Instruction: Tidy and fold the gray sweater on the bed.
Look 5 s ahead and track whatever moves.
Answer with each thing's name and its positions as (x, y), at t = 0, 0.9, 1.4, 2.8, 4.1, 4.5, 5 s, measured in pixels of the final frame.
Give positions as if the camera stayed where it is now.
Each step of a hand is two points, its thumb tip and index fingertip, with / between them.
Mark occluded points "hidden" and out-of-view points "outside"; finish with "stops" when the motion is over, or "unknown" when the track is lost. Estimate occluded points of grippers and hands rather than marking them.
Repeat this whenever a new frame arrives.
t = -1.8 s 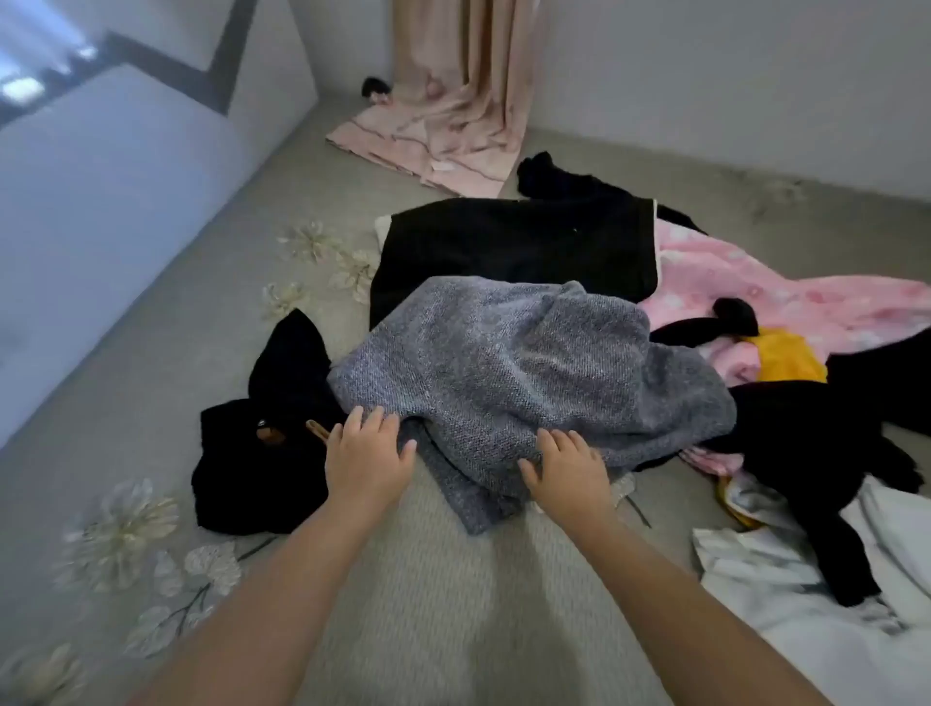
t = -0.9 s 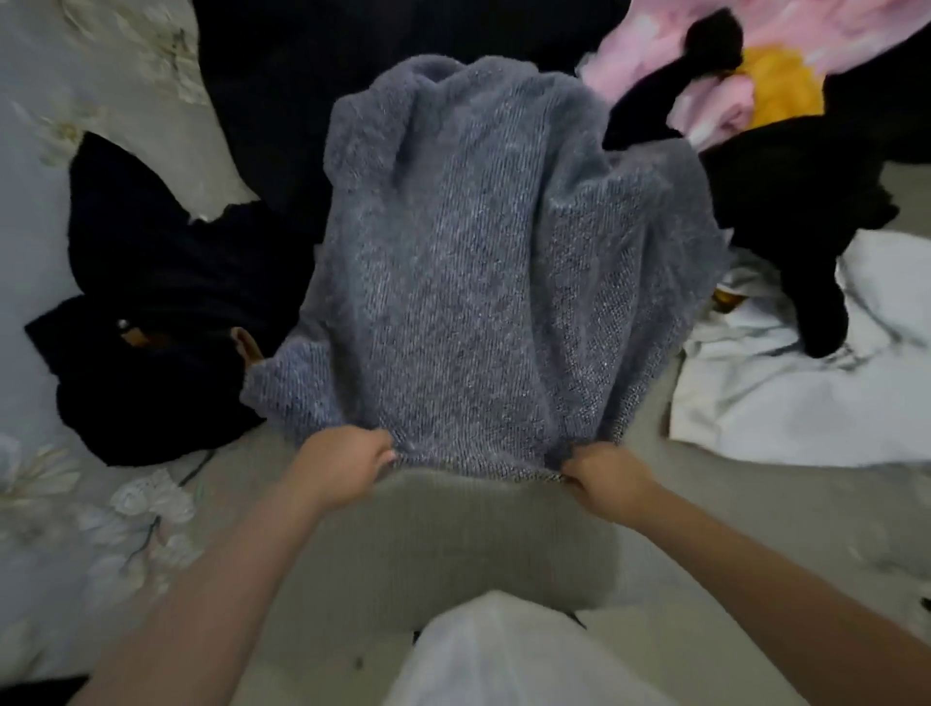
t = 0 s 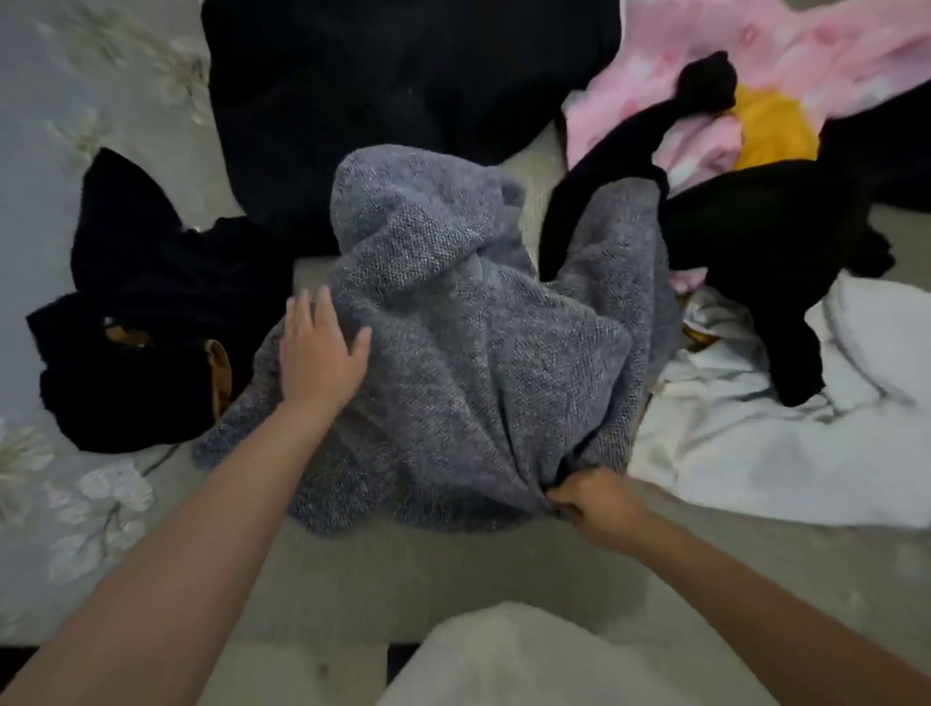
gray knit zip-up hooded sweater: (473, 364) (475, 435) (435, 436) (249, 694) hidden hidden outside
left hand: (362, 322)/(312, 279) (258, 615)/(247, 615) (369, 479)/(343, 487) outside unknown
right hand: (555, 503)/(545, 503) (439, 565)/(390, 542) (498, 491)/(459, 460) outside unknown

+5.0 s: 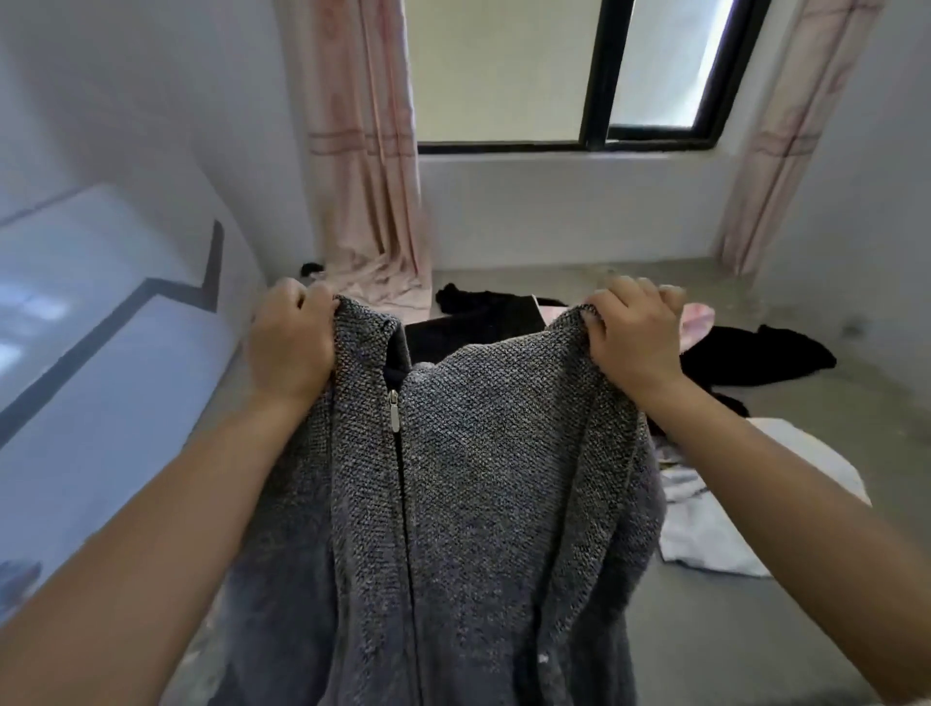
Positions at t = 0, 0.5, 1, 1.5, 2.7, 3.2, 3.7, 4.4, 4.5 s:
gray knit zip-up hooded sweater: (458, 546) (432, 526) (427, 537) (426, 528) (475, 568) (538, 608) (521, 593) (499, 563) (497, 561)
left hand: (318, 288)/(310, 296) (375, 451)/(361, 433) (341, 511)/(339, 487) (358, 560)/(353, 536) outside outside outside (416, 700)/outside (408, 704)/outside
right hand: (595, 315)/(598, 318) (495, 431)/(505, 437) (520, 527)/(522, 512) (510, 555)/(517, 543) (670, 687)/(670, 702) outside outside (592, 665)/(590, 624) (605, 669)/(586, 626)

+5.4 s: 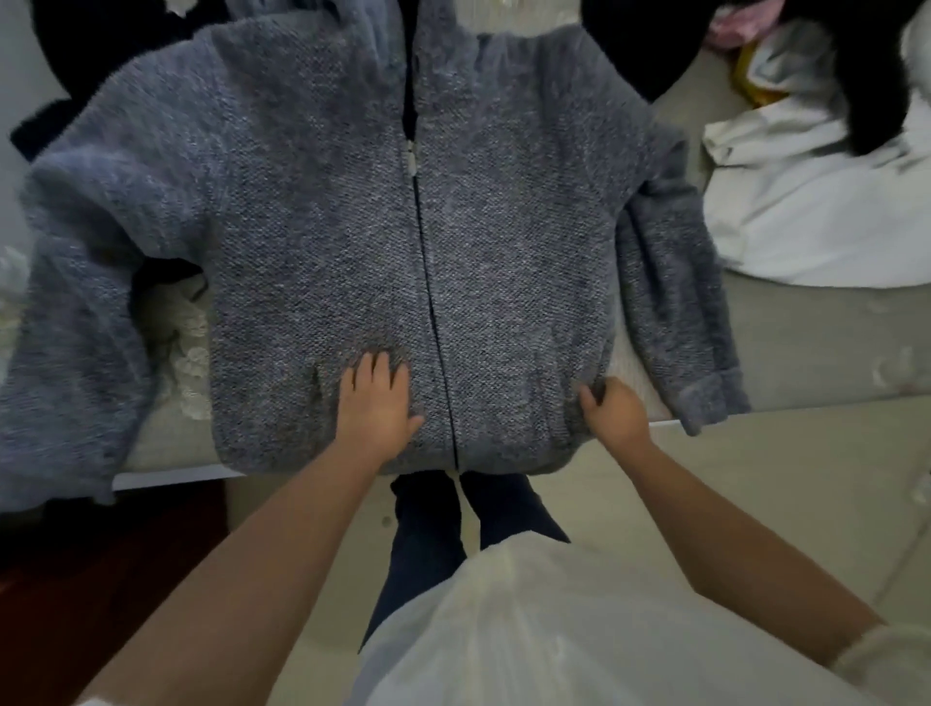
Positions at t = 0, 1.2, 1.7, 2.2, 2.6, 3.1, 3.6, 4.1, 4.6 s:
gray knit zip-up hooded sweater: (426, 255) (458, 264) (458, 264) (431, 177) (415, 90) (450, 218) (472, 238) (558, 222) (449, 264)
left hand: (419, 406)/(399, 350) (409, 365)/(396, 332) (331, 120)/(305, 108) outside/(266, 9) outside (470, 144)/(475, 111) (525, 289)/(517, 245) (450, 220)/(418, 190) (268, 286)/(227, 266)
right hand: (581, 387)/(597, 398) (577, 343)/(575, 305) (500, 66)/(499, 64) outside outside (631, 176)/(657, 145) (759, 302)/(747, 306) outside (462, 204)/(441, 175)

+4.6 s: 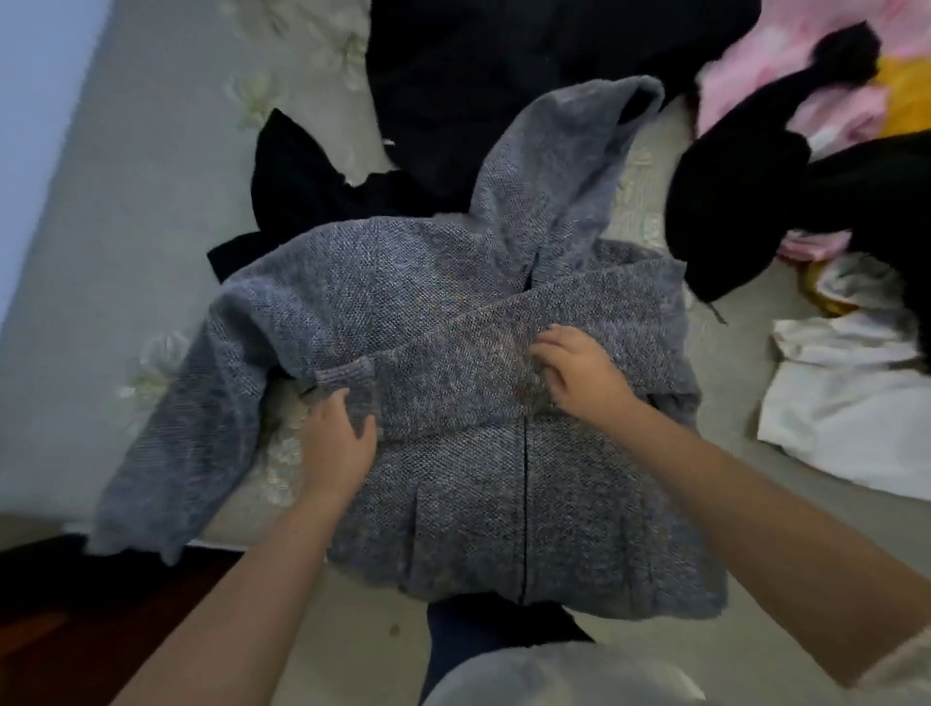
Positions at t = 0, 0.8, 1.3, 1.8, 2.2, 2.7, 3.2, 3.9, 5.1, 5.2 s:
gray knit zip-up hooded sweater: (524, 415) (519, 384) (526, 385) (526, 385) (488, 374) (470, 374) (514, 408) (512, 412) (531, 413) (532, 406)
left hand: (368, 410)/(338, 386) (358, 294)/(355, 292) (426, 340)/(418, 296) (274, 419)/(243, 411) (182, 497)/(196, 518) (137, 310)/(135, 296) (574, 340)/(580, 323) (419, 268)/(402, 258) (401, 260)/(375, 227) (402, 260)/(377, 228)
right hand: (544, 368)/(529, 340) (654, 275)/(658, 273) (567, 343)/(580, 311) (409, 362)/(407, 324) (306, 393)/(298, 354) (395, 312)/(396, 288) (703, 361)/(685, 369) (706, 345)/(710, 329) (590, 142)/(596, 142) (565, 168)/(570, 177)

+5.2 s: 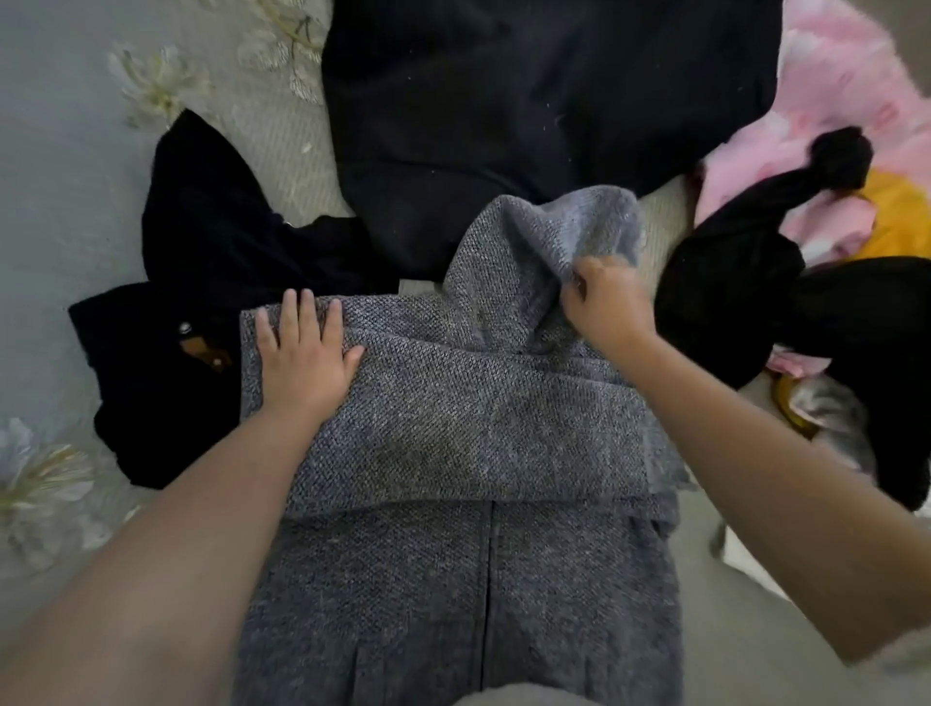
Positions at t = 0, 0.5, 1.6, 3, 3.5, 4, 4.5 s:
gray knit zip-up hooded sweater: (487, 488) (477, 514) (481, 523) (490, 591) (495, 575) (492, 577) (529, 704)
left hand: (356, 344)/(324, 295) (438, 416)/(406, 403) (387, 514)/(378, 496) outside outside/(527, 683) outside/(521, 671) outside
right hand: (573, 274)/(575, 280) (517, 564)/(510, 534) (537, 573)/(562, 515) outside outside/(674, 669) outside outside

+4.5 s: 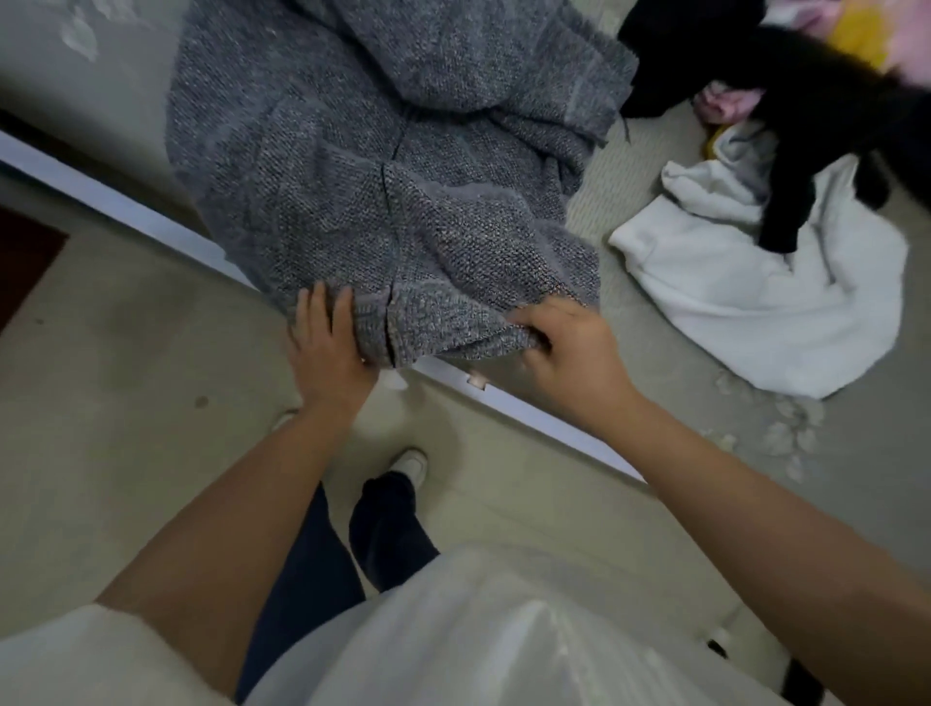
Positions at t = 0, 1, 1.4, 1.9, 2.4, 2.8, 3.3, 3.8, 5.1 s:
gray knit zip-up hooded sweater: (400, 153) (336, 108) (305, 119) (421, 28) (422, 77) (390, 26) (399, 71) (406, 83) (403, 85)
left hand: (375, 348)/(338, 291) (58, 251)/(102, 252) (43, 85)/(75, 97) outside outside outside outside (265, 39)/outside outside
right hand: (530, 351)/(509, 320) (409, 469)/(410, 468) (440, 304)/(446, 298) (637, 18)/(638, 19) (443, 28)/(476, 47) outside/(452, 1) (404, 60)/(447, 63) (435, 94)/(482, 115) (380, 98)/(429, 74)

